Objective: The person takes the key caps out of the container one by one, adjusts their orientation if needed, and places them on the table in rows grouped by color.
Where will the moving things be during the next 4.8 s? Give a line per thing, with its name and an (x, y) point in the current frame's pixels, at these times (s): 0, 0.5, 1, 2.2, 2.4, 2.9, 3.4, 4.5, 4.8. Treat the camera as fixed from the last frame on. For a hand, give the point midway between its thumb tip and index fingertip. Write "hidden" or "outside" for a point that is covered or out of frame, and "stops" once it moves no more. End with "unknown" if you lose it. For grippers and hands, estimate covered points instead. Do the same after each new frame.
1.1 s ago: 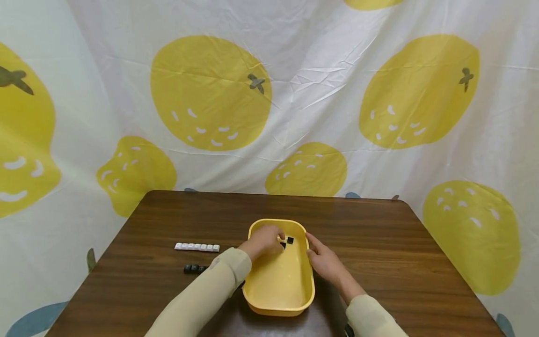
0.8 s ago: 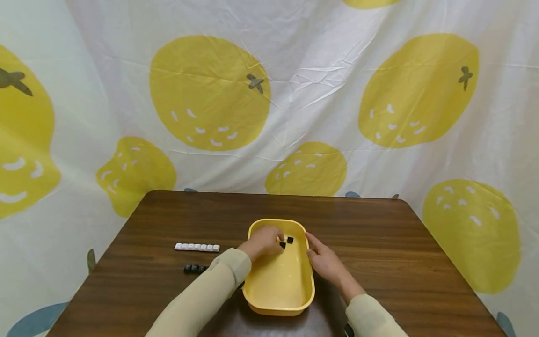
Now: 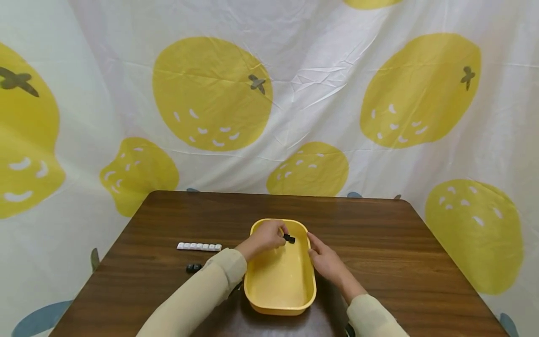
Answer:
black key cap: (286, 237) (285, 235) (280, 233) (228, 230) (212, 234) (183, 255) (183, 266) stops
left hand: (287, 235) (290, 231) (285, 231) (236, 227) (220, 231) (193, 252) (192, 261) (206, 243) (242, 228)

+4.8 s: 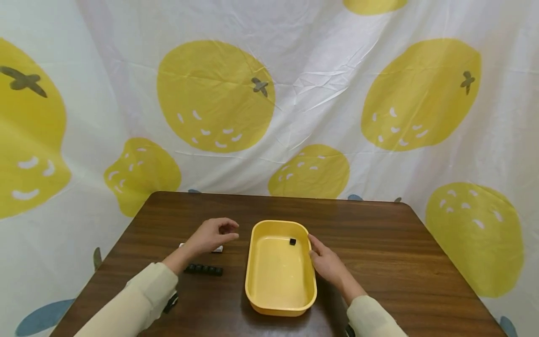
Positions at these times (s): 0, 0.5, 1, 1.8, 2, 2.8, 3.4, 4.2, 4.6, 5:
black key cap: (292, 242) (292, 242) (293, 246) (290, 249) (289, 246) (285, 241) (278, 237) (237, 232) (203, 236) (181, 253)
left hand: (243, 229) (292, 230) (293, 242) (292, 247) (290, 244) (288, 240) (285, 234) (244, 229) (211, 233) (189, 250)

